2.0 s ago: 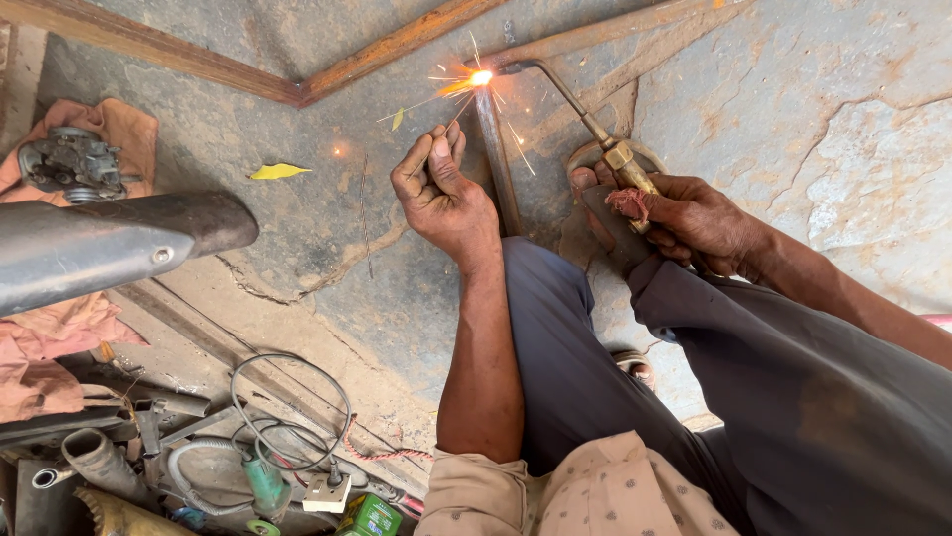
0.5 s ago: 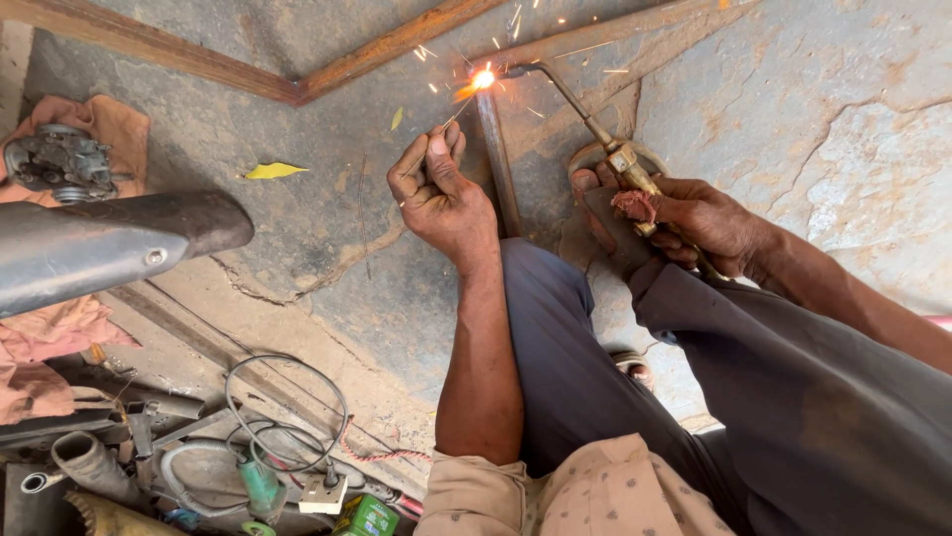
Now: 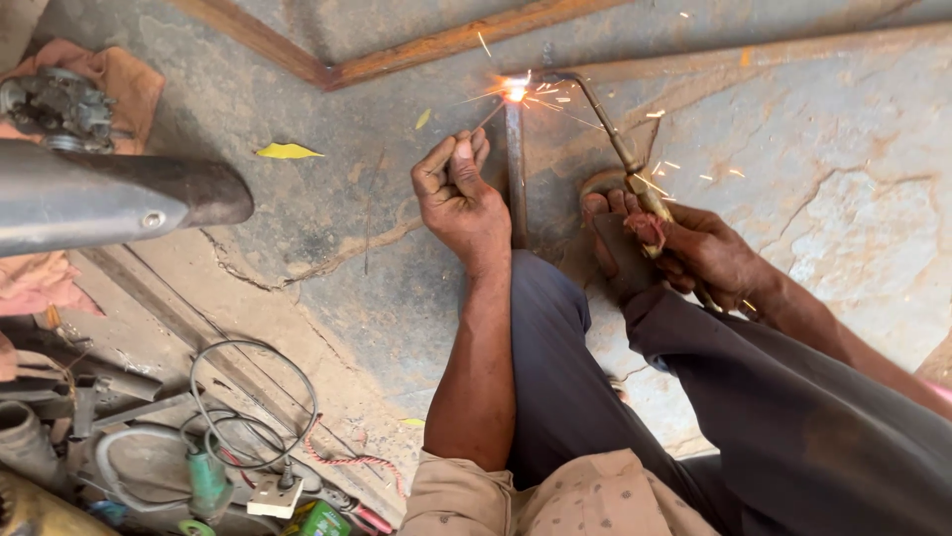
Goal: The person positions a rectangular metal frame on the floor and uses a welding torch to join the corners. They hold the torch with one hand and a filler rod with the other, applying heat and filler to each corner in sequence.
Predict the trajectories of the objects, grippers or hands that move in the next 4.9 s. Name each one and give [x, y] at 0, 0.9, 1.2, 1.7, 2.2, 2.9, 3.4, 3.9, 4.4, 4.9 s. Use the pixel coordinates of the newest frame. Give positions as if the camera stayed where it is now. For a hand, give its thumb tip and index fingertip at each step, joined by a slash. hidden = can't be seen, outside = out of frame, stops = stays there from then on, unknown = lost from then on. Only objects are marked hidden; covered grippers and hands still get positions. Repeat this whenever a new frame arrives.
right hand: [650, 220]/[637, 233] [656, 214]/[645, 228] [656, 215]/[643, 227] [655, 213]/[638, 230] [655, 212]/[639, 230] [654, 214]/[639, 230] [656, 211]/[642, 226] [652, 204]/[637, 220] [653, 205]/[636, 215] [645, 202]/[627, 210]

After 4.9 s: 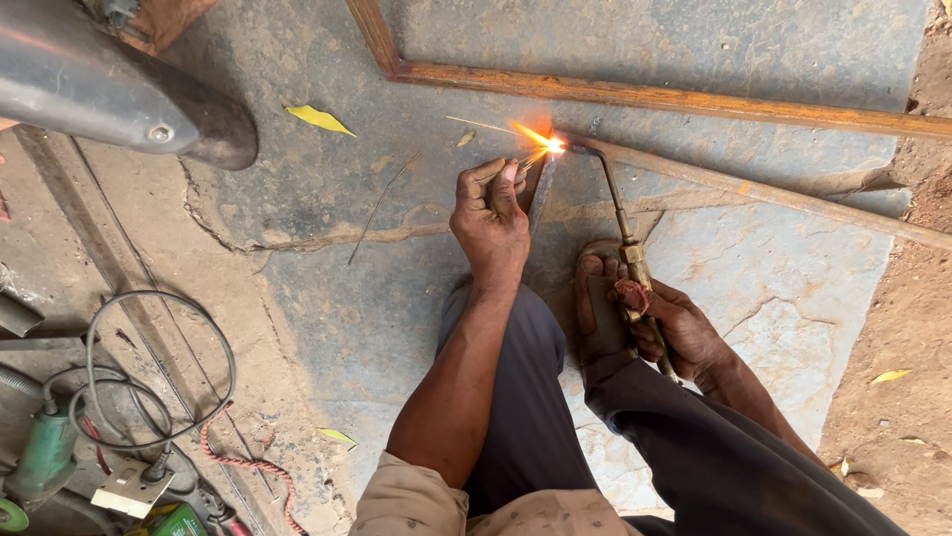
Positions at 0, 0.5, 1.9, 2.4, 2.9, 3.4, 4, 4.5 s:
brass gas welding torch: [632, 253] [632, 254] [631, 252] [668, 274] [793, 277] [948, 459] outside outside
thin filler rod: [528, 159] [530, 159] [527, 158] [502, 168] hidden hidden hidden hidden
left hand: [511, 165]/[507, 157] [511, 167]/[508, 157] [514, 163]/[511, 153] [493, 175]/[486, 161] [361, 227]/[359, 212] [375, 294]/[353, 257] outside outside
right hand: [631, 283]/[610, 285] [626, 278]/[605, 280] [624, 277]/[605, 285] [654, 293]/[635, 289] [750, 298]/[734, 291] [899, 491]/[886, 464] outside outside

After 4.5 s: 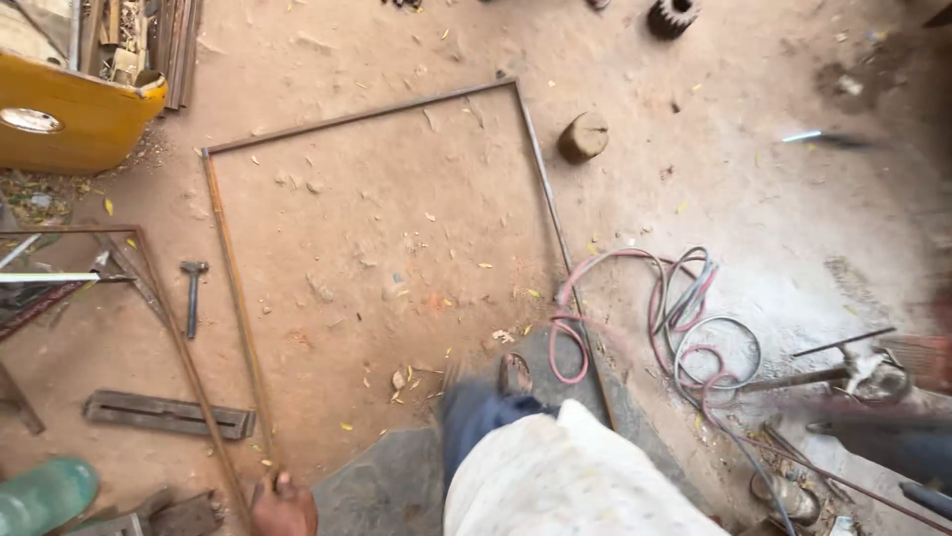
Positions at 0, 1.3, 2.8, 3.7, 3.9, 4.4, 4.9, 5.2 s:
brass gas welding torch: [878, 152] outside [585, 68] [573, 107] stops
thin filler rod: hidden [563, 102] [507, 141] hidden hidden [509, 140] stops
rectangular metal frame: [394, 298] [394, 298] [521, 118] stops
left hand: [286, 470]/[277, 464] [558, 68]/[555, 74] [527, 122]/[521, 125] stops
right hand: [810, 304]/[806, 290] outside [586, 72]/[587, 75] [585, 103]/[584, 110] stops

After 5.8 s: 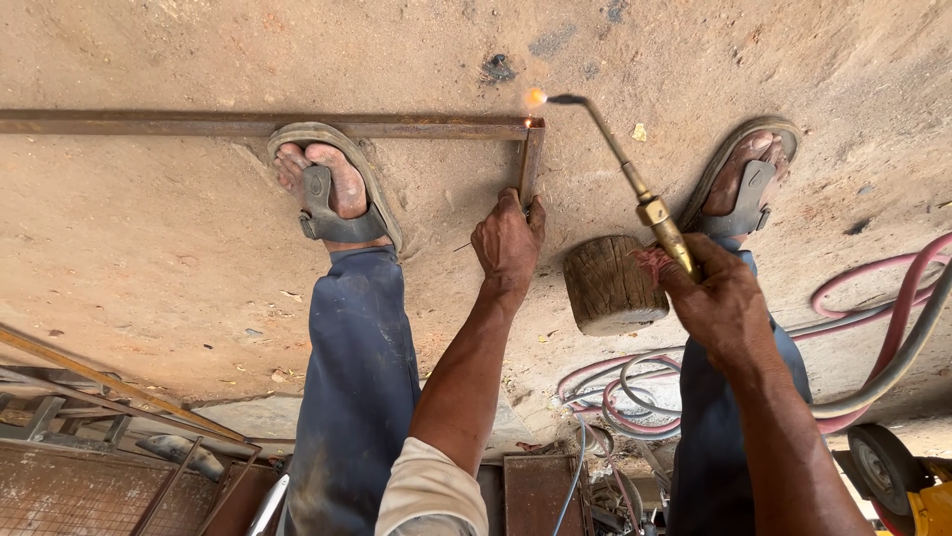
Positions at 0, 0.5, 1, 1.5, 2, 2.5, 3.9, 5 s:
brass gas welding torch: [653, 213] [636, 221] [633, 220] [632, 221] [631, 219] [631, 218] outside outside
thin filler rod: [463, 247] [463, 247] [463, 247] [464, 247] [465, 247] [465, 245] [564, 398] [645, 473]
rectangular metal frame: [531, 159] [531, 160] [531, 160] [532, 159] [532, 159] [532, 157] [523, 186] [523, 186]
left hand: [544, 180]/[523, 184] [546, 183]/[525, 184] [547, 181]/[524, 179] [548, 181]/[525, 180] [548, 180]/[527, 181] [548, 180]/[527, 182] [503, 411]/[477, 400] [621, 476]/[603, 452]
right hand: [663, 274]/[666, 251] [641, 271]/[648, 266] [644, 272]/[653, 256] [644, 272]/[652, 256] [647, 272]/[652, 254] [649, 270]/[653, 251] [922, 281]/[899, 267] outside

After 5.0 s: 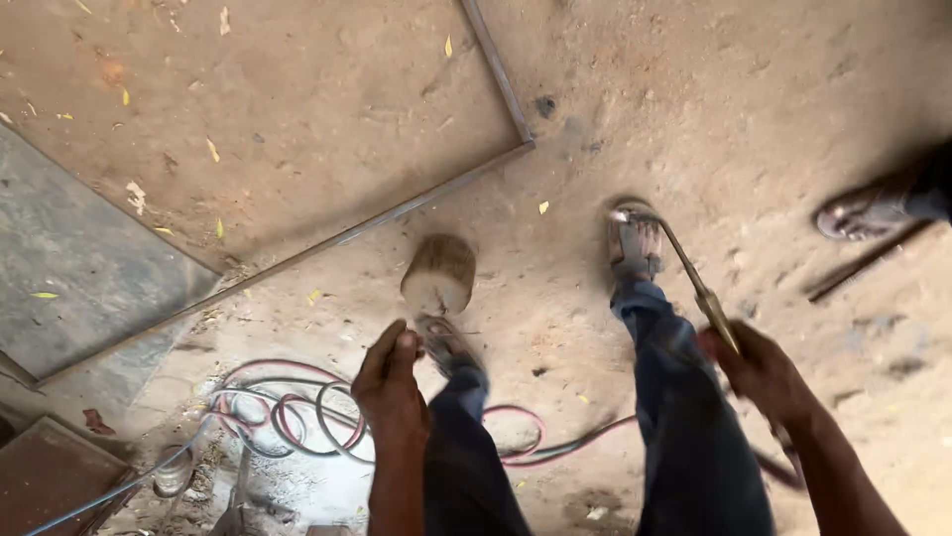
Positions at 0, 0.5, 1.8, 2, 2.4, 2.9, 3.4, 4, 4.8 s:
brass gas welding torch: [710, 305] [623, 189] [625, 187] [624, 188] [621, 190] stops
thin filler rod: [421, 345] [513, 260] [509, 156] stops
left hand: [409, 335]/[402, 321] [484, 244]/[488, 243] [498, 167]/[494, 167] stops
right hand: [706, 341]/[703, 348] [622, 213]/[612, 212] [632, 216]/[621, 213] [630, 217]/[619, 215] [626, 218]/[615, 219] [625, 218]/[614, 217] [621, 217]/[611, 218] stops

